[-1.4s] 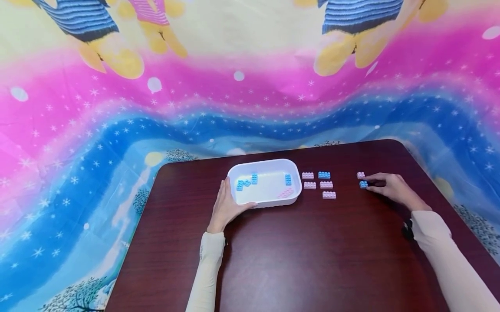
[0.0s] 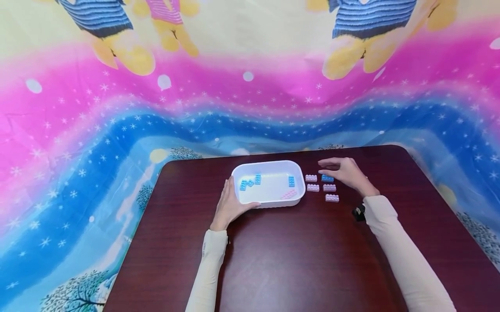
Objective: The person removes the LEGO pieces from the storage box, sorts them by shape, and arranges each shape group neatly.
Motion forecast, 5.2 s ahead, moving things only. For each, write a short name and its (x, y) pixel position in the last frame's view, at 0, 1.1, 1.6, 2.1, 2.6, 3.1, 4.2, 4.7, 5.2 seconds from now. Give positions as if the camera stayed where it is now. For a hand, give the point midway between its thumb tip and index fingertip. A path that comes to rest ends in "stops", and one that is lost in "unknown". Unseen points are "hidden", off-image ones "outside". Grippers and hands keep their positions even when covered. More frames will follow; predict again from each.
small square blue brick: (251, 183) (251, 183) (251, 183) (249, 182) (249, 182) (249, 183) (261, 175) (274, 171) (294, 171)
right hand: (322, 168) (267, 171) (250, 177) (250, 179) (250, 183) (251, 182) (263, 174) (274, 171) (295, 170)

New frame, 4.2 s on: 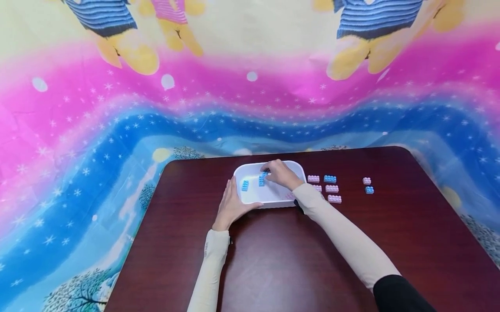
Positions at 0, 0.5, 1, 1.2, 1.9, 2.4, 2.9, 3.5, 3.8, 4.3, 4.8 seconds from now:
small square blue brick: (264, 175) (277, 171) (297, 172) (310, 173) (346, 186) (365, 194) (373, 199) stops
right hand: (266, 174) (277, 171) (298, 170) (311, 173) (348, 186) (366, 195) (377, 200) (377, 198) (377, 191) (358, 183) (333, 173)

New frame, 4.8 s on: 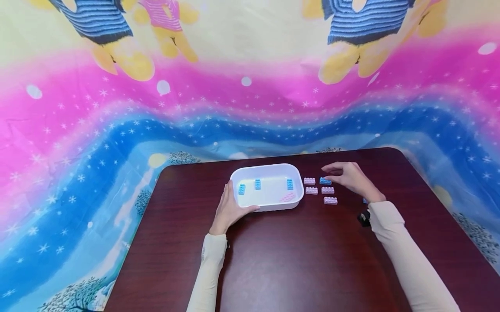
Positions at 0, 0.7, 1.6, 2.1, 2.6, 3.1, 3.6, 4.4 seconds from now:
long pink brick: (287, 198) (287, 198) (287, 198) (285, 197) (285, 198) (284, 197) (283, 194) (301, 182)
right hand: (327, 174) (297, 175) (277, 189) (281, 198) (284, 198) (285, 198) (283, 195) (300, 181)

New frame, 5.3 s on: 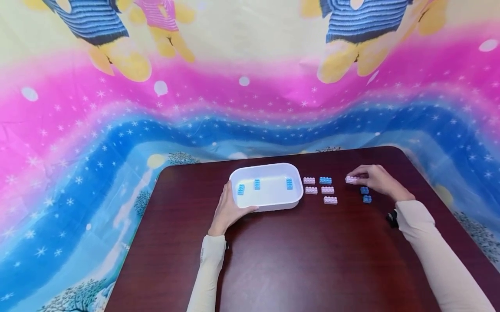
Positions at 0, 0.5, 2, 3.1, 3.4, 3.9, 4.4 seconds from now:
long pink brick: (355, 180) (379, 182) (390, 184) stops
right hand: (354, 180) (377, 182) (388, 180) (324, 166) (307, 167) (281, 173) (263, 179)

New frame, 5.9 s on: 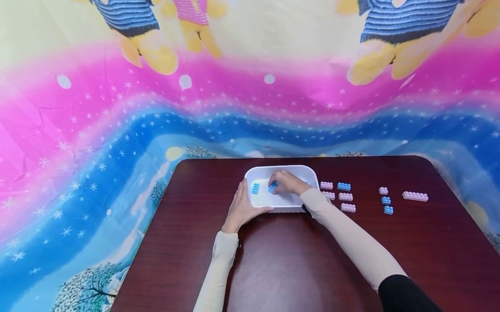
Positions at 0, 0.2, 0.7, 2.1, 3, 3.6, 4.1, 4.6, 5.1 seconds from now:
rectangular blue brick: (273, 186) (272, 188) (276, 183) (325, 179) (330, 199) (330, 204) stops
right hand: (273, 190) (274, 190) (277, 185) (325, 180) (330, 200) (330, 204) (330, 204) (331, 190) (310, 177)

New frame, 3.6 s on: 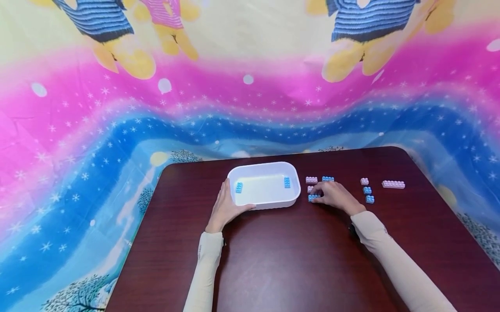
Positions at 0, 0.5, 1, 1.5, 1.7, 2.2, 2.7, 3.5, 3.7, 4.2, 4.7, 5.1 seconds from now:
right hand: (315, 199) (315, 199) (314, 185) (294, 174) (284, 173) (270, 176) (251, 181) (238, 187) (238, 188) (243, 190) (246, 191) (249, 186)

